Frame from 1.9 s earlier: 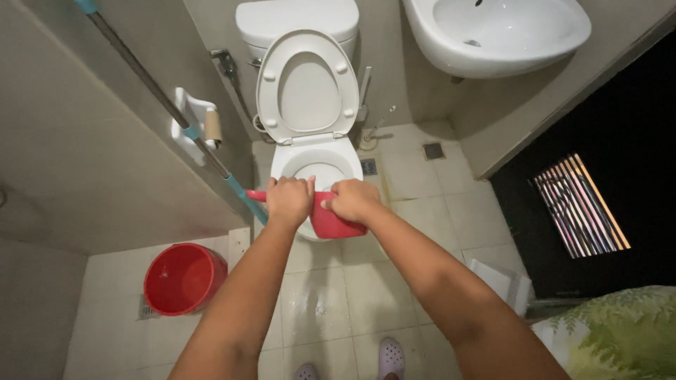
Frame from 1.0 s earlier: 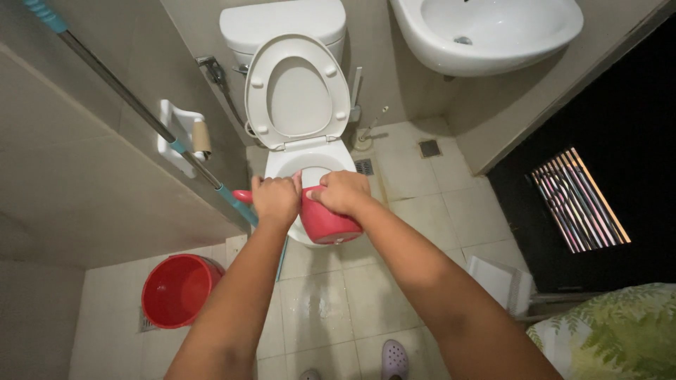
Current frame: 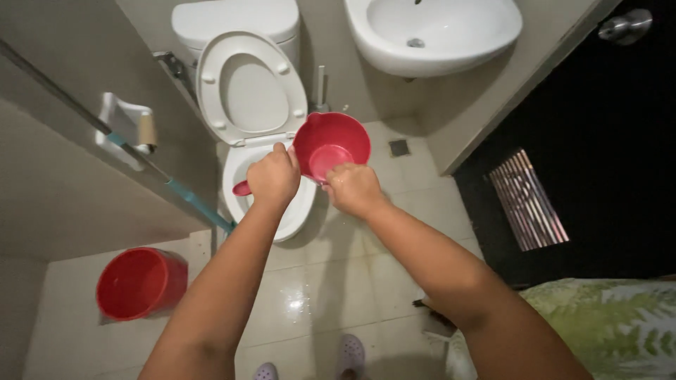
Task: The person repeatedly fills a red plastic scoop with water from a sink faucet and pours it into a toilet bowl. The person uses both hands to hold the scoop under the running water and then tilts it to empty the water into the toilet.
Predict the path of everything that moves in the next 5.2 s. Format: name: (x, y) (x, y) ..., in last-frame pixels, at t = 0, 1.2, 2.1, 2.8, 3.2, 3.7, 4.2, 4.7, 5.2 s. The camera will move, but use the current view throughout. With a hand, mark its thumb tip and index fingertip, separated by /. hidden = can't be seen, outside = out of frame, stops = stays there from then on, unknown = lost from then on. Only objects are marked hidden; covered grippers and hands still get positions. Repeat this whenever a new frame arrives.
red plastic scoop: (330, 148) outside (436, 13) (432, 15) (428, 18) (431, 21) stops
left hand: (291, 148)/(282, 159) outside/(378, 4) (415, 10)/(407, 25) (411, 13)/(405, 27) (409, 18)/(403, 31) (410, 20)/(404, 33) (415, 16)/(410, 30) (412, 21)/(408, 34) (412, 22)/(407, 35)
right hand: (326, 189)/(332, 183) (409, 24)/(417, 19) outside outside outside outside outside (447, 15)/(443, 1) (440, 35)/(439, 37)

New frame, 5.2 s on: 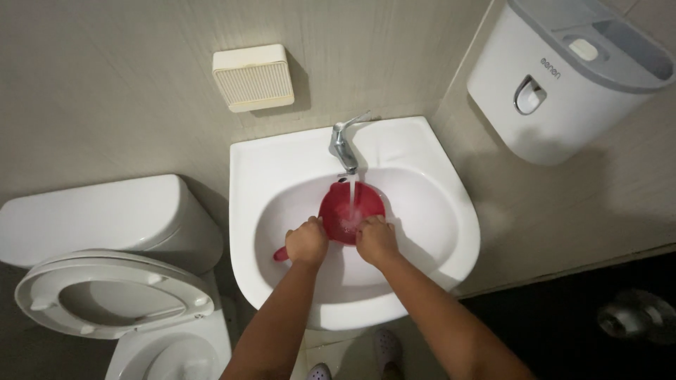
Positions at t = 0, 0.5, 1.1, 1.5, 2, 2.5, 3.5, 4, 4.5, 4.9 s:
left hand: (319, 219)/(317, 231) (319, 218)/(318, 233) (319, 218)/(317, 230) (320, 218)/(316, 231) (320, 217)/(317, 231) (320, 218)/(316, 232) (320, 220)/(317, 211) (325, 226)/(318, 199) stops

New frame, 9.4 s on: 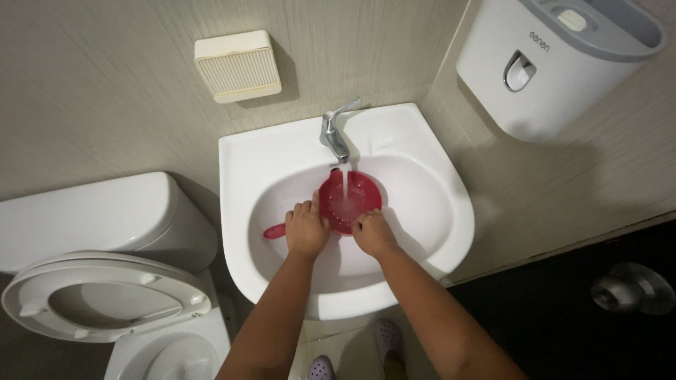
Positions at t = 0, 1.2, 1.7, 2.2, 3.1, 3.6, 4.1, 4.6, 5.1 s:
chrome faucet lever: (343, 108) (343, 108) (343, 108) (343, 108) (343, 108) (343, 108) (343, 106) (342, 107) (333, 122)
left hand: (323, 219)/(314, 191) (323, 219)/(314, 191) (323, 220)/(314, 191) (324, 220)/(313, 192) (327, 218)/(317, 187) (322, 207)/(306, 168) (314, 198)/(287, 157) (314, 199)/(281, 163) (314, 204)/(294, 176)
right hand: (356, 224)/(358, 225) (356, 223)/(358, 225) (356, 223)/(358, 226) (357, 223)/(359, 224) (356, 199)/(355, 183) (337, 149)/(341, 126) (333, 154)/(353, 90) (331, 156)/(344, 89) (327, 168)/(337, 121)

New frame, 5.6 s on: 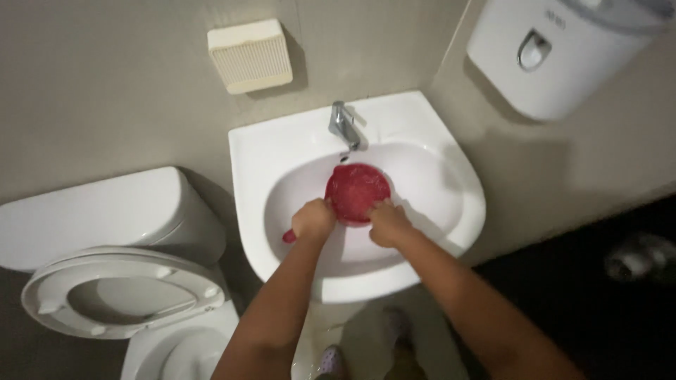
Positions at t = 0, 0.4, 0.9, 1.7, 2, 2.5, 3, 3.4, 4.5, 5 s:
red plastic scoop: (355, 193) (359, 218) (359, 271) outside outside outside outside outside outside outside
left hand: (327, 200)/(324, 211) (328, 215)/(323, 229) (316, 267)/(306, 274) outside outside outside outside outside outside outside
right hand: (378, 233)/(370, 216) (390, 253)/(381, 231) (384, 304)/(383, 292) outside outside outside outside outside outside outside

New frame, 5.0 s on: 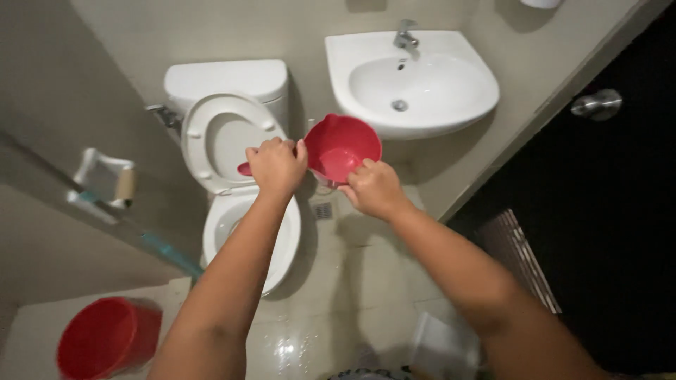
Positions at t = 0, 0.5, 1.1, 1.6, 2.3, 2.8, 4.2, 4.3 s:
red plastic scoop: (340, 149) (432, 88) (425, 67) (416, 83) (420, 76) (419, 78) stops
chrome faucet lever: (408, 25) (408, 25) (408, 25) (408, 25) (408, 25) (424, 22) (439, 6) (439, 6)
left hand: (299, 142)/(290, 152) (395, 88)/(387, 97) (397, 67)/(392, 74) (393, 79)/(390, 86) (399, 79)/(395, 85) (398, 80)/(395, 85) (398, 80)/(395, 88) (397, 83)/(394, 92)
right hand: (342, 193)/(350, 186) (431, 132)/(440, 127) (425, 92)/(432, 90) (431, 106)/(426, 107) (440, 48)/(439, 19) (446, 45)/(433, 15) (438, 70)/(433, 48) (439, 78)/(439, 57)

